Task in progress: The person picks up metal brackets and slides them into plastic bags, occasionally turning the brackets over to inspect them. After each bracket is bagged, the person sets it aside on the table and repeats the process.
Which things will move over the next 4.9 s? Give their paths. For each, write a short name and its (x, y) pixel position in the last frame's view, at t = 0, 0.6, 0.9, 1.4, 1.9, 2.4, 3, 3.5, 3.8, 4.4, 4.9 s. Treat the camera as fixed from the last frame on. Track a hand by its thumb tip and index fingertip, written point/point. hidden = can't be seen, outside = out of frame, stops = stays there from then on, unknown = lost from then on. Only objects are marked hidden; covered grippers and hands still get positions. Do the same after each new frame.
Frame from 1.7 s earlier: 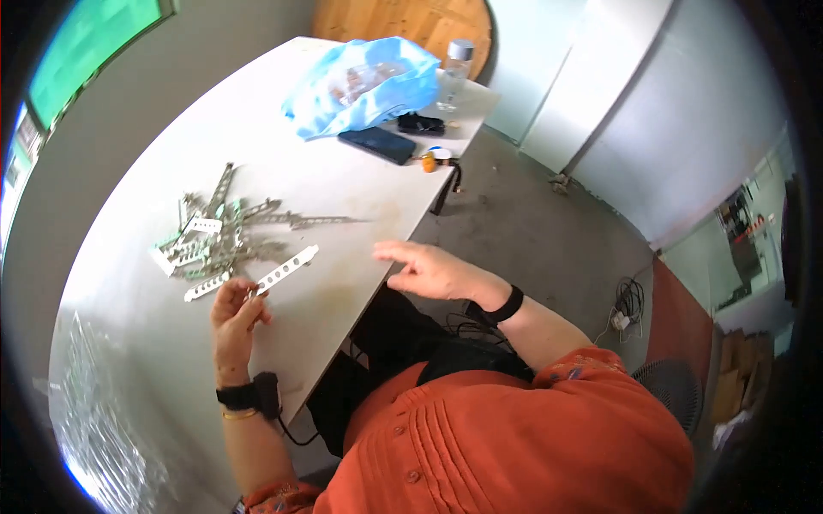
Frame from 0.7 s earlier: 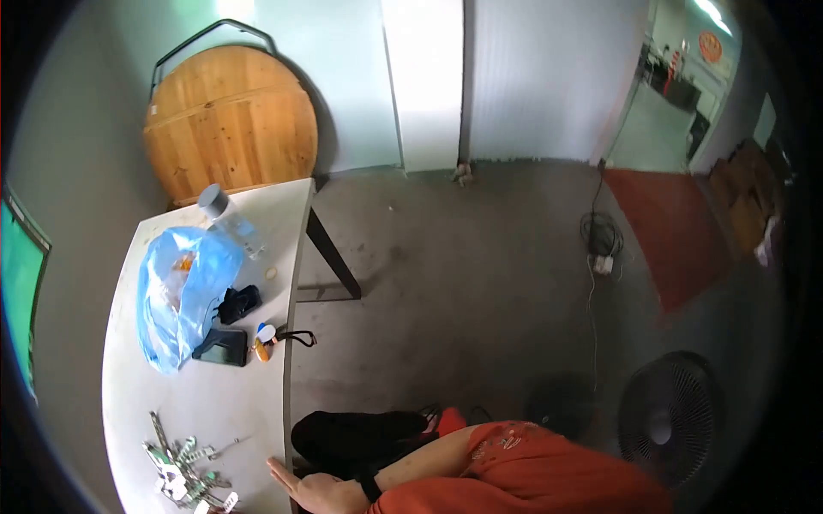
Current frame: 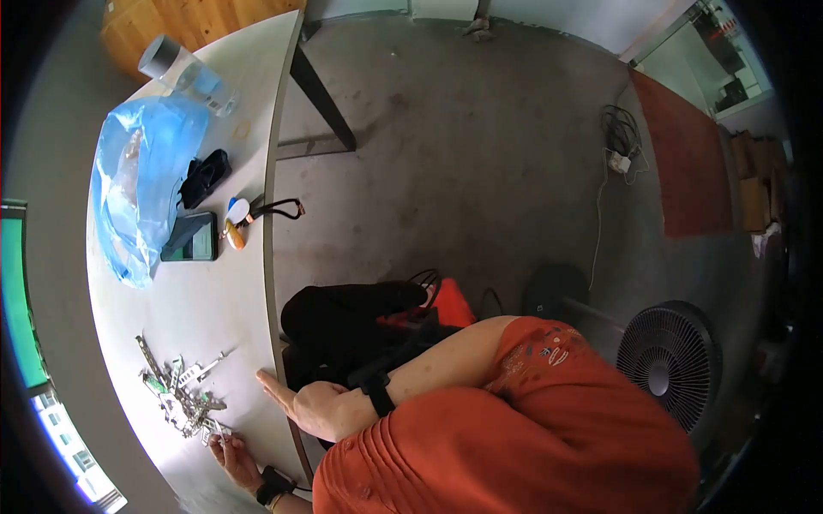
perforated metal bracket: (219, 433) (218, 432) (219, 428) (209, 429) (217, 433) (234, 445) (245, 438) stops
perforated metal bracket: (219, 359) (219, 359) (219, 359) (219, 359) (219, 359) (219, 359) (206, 358) (219, 406) (229, 423) (222, 420) (222, 421)
left hand: (223, 443)/(214, 436) (225, 445)/(214, 436) (225, 443)/(215, 436) (211, 443)/(202, 434) (222, 446)/(210, 440) (230, 450)/(225, 442) (244, 446)/(240, 437) (213, 446)/(212, 433) (212, 447)/(212, 436) (214, 447)/(208, 433) (212, 447)/(210, 442)
right hand: (320, 405)/(277, 387) (318, 405)/(277, 388) (313, 405)/(274, 385) (305, 404)/(268, 388) (289, 424)/(271, 401) (216, 390)/(204, 372) (213, 375)/(213, 366) (223, 426)/(231, 422) (229, 441)/(233, 434) (223, 441)/(212, 428) (226, 440)/(215, 428)

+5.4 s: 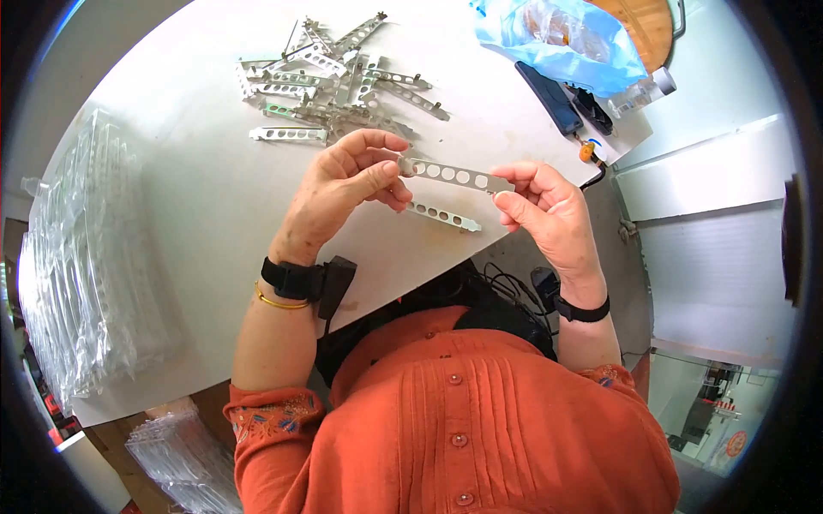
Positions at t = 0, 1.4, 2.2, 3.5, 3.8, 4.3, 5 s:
perforated metal bracket: (441, 216) (441, 216) (444, 218) (454, 163) (444, 164) (453, 171) (456, 180)
perforated metal bracket: (457, 176) (463, 184) (465, 188) (476, 188) (471, 184) (470, 190) (466, 196)
left hand: (396, 163)/(402, 150) (396, 178)/(395, 165) (405, 218)/(408, 207) (437, 198)/(434, 202) (440, 204)/(439, 205) (445, 209)/(443, 206) (443, 216)/(444, 207)
right hand: (500, 197)/(495, 176) (500, 195)/(493, 189) (489, 203)/(491, 188) (489, 154)/(491, 154) (483, 159)/(487, 141) (480, 166)/(482, 142) (476, 166)/(479, 144)

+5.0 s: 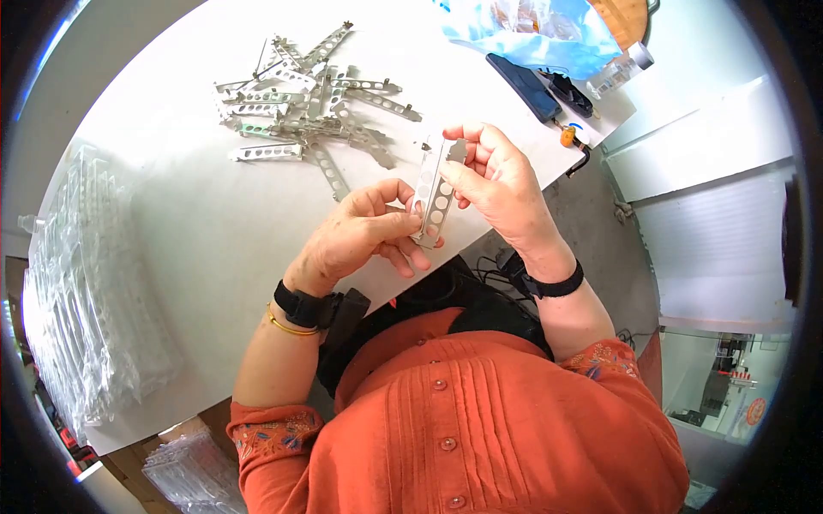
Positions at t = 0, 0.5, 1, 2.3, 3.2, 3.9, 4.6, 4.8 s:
perforated metal bracket: (427, 180) (427, 183) (429, 180) (431, 203) (413, 165) (410, 173) (419, 182) (418, 183)
perforated metal bracket: (442, 195) (441, 197) (442, 197) (437, 202) (428, 166) (445, 181) (440, 182) (437, 182)
left hand: (418, 218)/(419, 208) (417, 222)/(428, 213) (425, 223)/(425, 216) (418, 212)/(428, 236) (412, 183)/(412, 193) (404, 186)/(417, 187) (416, 198)/(424, 185) unknown
right hand: (446, 164)/(448, 141) (446, 167)/(445, 144) (445, 165)/(445, 144) (448, 187)/(443, 178) (430, 169)/(423, 173) (449, 173)/(445, 182) (438, 172)/(442, 180) (437, 173)/(439, 180)

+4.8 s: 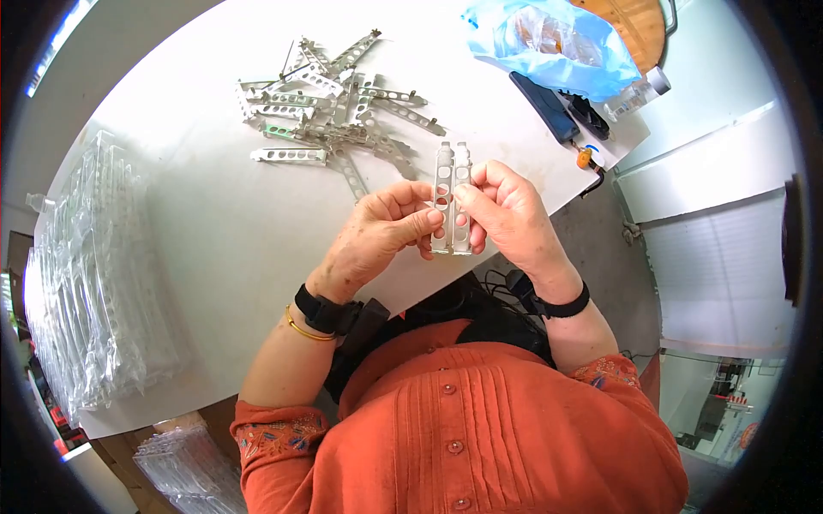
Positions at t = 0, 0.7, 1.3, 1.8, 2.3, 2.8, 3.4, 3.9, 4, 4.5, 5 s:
perforated metal bracket: (443, 198) (441, 199) (435, 196) (430, 194) (434, 194) (431, 196) (431, 204) (433, 205) (433, 206) (434, 206) (422, 203)
perforated metal bracket: (462, 198) (459, 200) (459, 201) (469, 191) (440, 195) (464, 185) (450, 208) (451, 208) (452, 208) (456, 204) (460, 201)

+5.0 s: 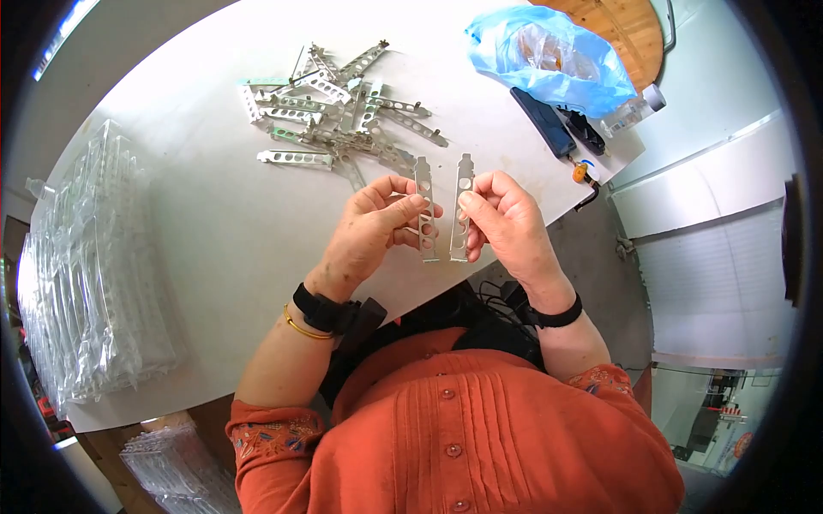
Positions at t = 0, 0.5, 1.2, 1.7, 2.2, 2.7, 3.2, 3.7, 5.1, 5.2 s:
perforated metal bracket: (426, 209) (424, 214) (425, 211) (425, 210) (423, 212) (422, 217) (425, 213) (423, 215) (474, 189) (475, 190)
perforated metal bracket: (462, 208) (457, 213) (457, 211) (456, 212) (455, 213) (454, 214) (432, 221) (430, 215) (474, 195) (475, 196)
left hand: (418, 196)/(419, 194) (420, 195)/(417, 202) (415, 192)/(419, 199) (415, 192)/(419, 200) (418, 191)/(421, 202) (425, 204)/(417, 207) (420, 201)/(422, 179) (424, 200)/(430, 180) (435, 207)/(431, 174) (441, 216)/(435, 176)

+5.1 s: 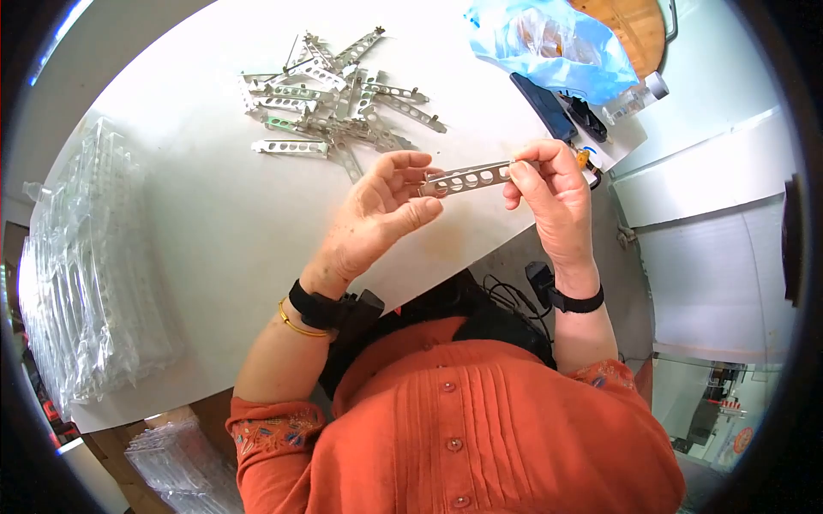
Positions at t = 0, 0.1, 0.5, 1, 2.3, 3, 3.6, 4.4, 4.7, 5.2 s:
perforated metal bracket: (473, 175) (475, 176) (474, 174) (460, 183) (425, 193) (425, 168) (423, 165) (434, 171) (444, 182) (450, 196)
perforated metal bracket: (473, 181) (475, 182) (474, 181) (459, 189) (427, 196) (428, 171) (424, 167) (435, 172) (445, 184) (451, 198)
small clear plastic bag: hidden hidden hidden hidden hidden hidden (549, 30) (472, 138) (494, 151) (492, 176)
left hand: (433, 194)/(428, 160) (439, 203)/(433, 162) (435, 200)/(431, 163) (419, 190)/(420, 185) (404, 200)/(403, 193) (404, 189)/(398, 187) (400, 185)/(396, 184) (411, 189)/(410, 192) (422, 197)/(420, 201) (425, 211)/(424, 209)
right hand: (519, 168)/(517, 158) (523, 171)/(521, 160) (523, 174)/(524, 162) (497, 190)/(502, 182) (450, 193)/(451, 185) (530, 46)/(550, 43) (538, 38)/(556, 41) (560, 136)/(515, 118) (580, 125)/(551, 125) (548, 157)/(534, 166)

